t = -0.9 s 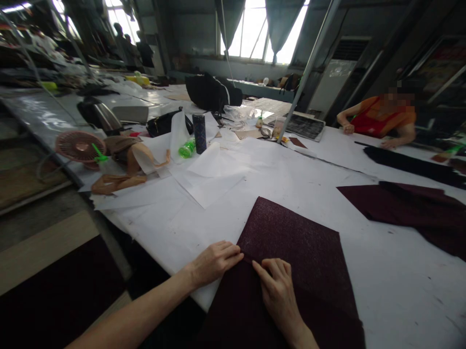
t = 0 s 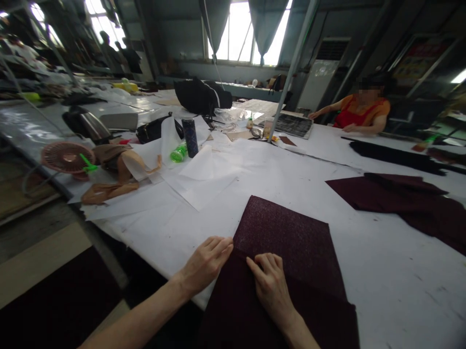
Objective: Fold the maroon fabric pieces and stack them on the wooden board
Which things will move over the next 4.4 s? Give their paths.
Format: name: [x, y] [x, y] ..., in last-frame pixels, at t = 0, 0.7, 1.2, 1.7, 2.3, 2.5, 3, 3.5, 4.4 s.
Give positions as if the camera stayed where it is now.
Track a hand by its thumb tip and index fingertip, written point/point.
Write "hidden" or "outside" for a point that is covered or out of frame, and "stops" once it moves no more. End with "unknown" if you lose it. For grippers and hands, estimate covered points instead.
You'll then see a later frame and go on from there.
maroon fabric piece: [273, 312] [269, 329] [270, 331] [278, 323] [286, 333] [289, 332] [290, 330] [291, 328] [288, 323]
left hand: [228, 255]/[237, 250] [233, 269]/[247, 257] [239, 272]/[255, 261] [250, 276]/[267, 266] [262, 282]/[284, 274] [265, 286]/[287, 278] [277, 292]/[301, 284] [294, 300]/[317, 291] [307, 306]/[328, 296]
right hand: [257, 267]/[246, 259] [268, 272]/[256, 263] [282, 279]/[269, 268] [292, 285]/[280, 275] [308, 293]/[296, 282] [315, 297]/[302, 286] [331, 306]/[317, 294] [344, 314]/[328, 300] [357, 324]/[344, 310]

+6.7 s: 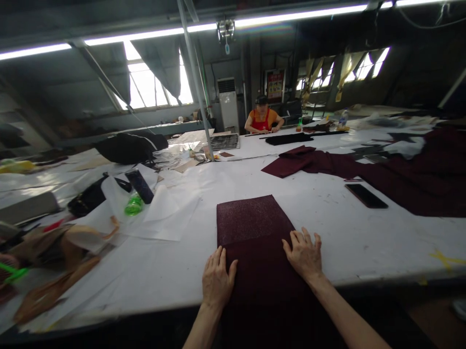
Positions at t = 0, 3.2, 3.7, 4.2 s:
maroon fabric piece: [266, 296] outside outside outside
right hand: [287, 240]/[290, 233] outside outside outside

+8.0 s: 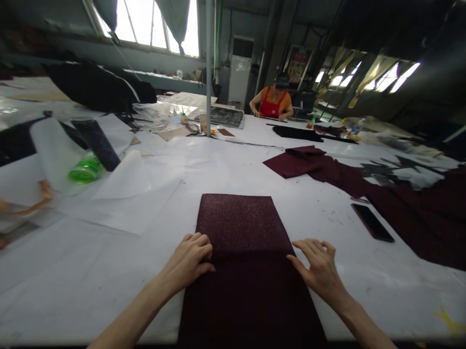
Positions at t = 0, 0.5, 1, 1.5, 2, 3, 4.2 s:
maroon fabric piece: [248, 305] [241, 291] [240, 291] [240, 290] [241, 288] [247, 304] [256, 303]
left hand: [215, 268]/[208, 261] [205, 263]/[204, 256] [192, 263]/[202, 257] [192, 267]/[200, 259] [189, 268]/[197, 259] [203, 275]/[216, 253] [231, 273]/[246, 253]
right hand: [291, 256]/[291, 248] [220, 256]/[214, 257] [223, 258]/[209, 257] [222, 259]/[208, 257] [223, 260]/[209, 258] [240, 259]/[228, 255] [269, 259]/[259, 255]

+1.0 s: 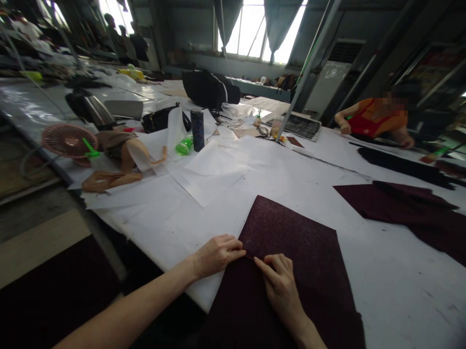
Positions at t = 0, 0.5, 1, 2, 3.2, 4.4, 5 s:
maroon fabric piece: [278, 314] [278, 312] [281, 312] [281, 333] [291, 340] [301, 327] [308, 330]
left hand: [239, 254]/[247, 254] [237, 257]/[245, 255] [234, 257]/[242, 253] [243, 270]/[260, 258] [269, 287]/[291, 278] [301, 304]/[323, 298] [312, 311]/[337, 310]
right hand: [267, 267]/[255, 258] [266, 268]/[253, 258] [267, 269]/[254, 259] [286, 281]/[273, 268] [321, 304]/[307, 290] [356, 326]/[342, 312] [368, 334]/[355, 322]

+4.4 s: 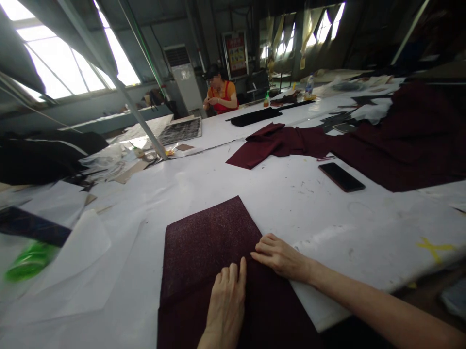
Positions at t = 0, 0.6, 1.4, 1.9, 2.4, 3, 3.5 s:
maroon fabric piece: [233, 308] [235, 306] [235, 325] outside outside [211, 340] [207, 338]
left hand: [231, 286]/[243, 261] [239, 282]/[252, 259] [209, 299]/[218, 276] outside/[147, 336] outside [186, 340]/[189, 318] outside/[165, 334]
right hand: [260, 260]/[252, 258] [265, 258]/[259, 257] [263, 269]/[249, 259] [243, 274]/[243, 272] [169, 311]/[168, 319] [232, 303]/[222, 308] [176, 305]/[169, 306]

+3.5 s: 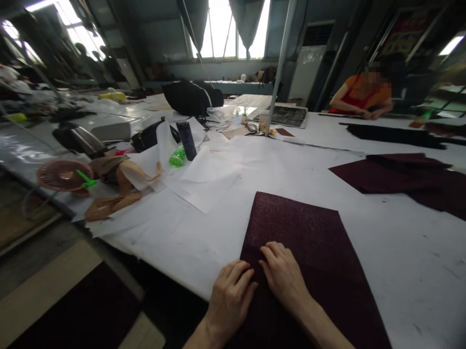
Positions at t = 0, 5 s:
maroon fabric piece: [295, 310] outside
right hand: [266, 259]/[260, 255] [106, 317]/[122, 312]

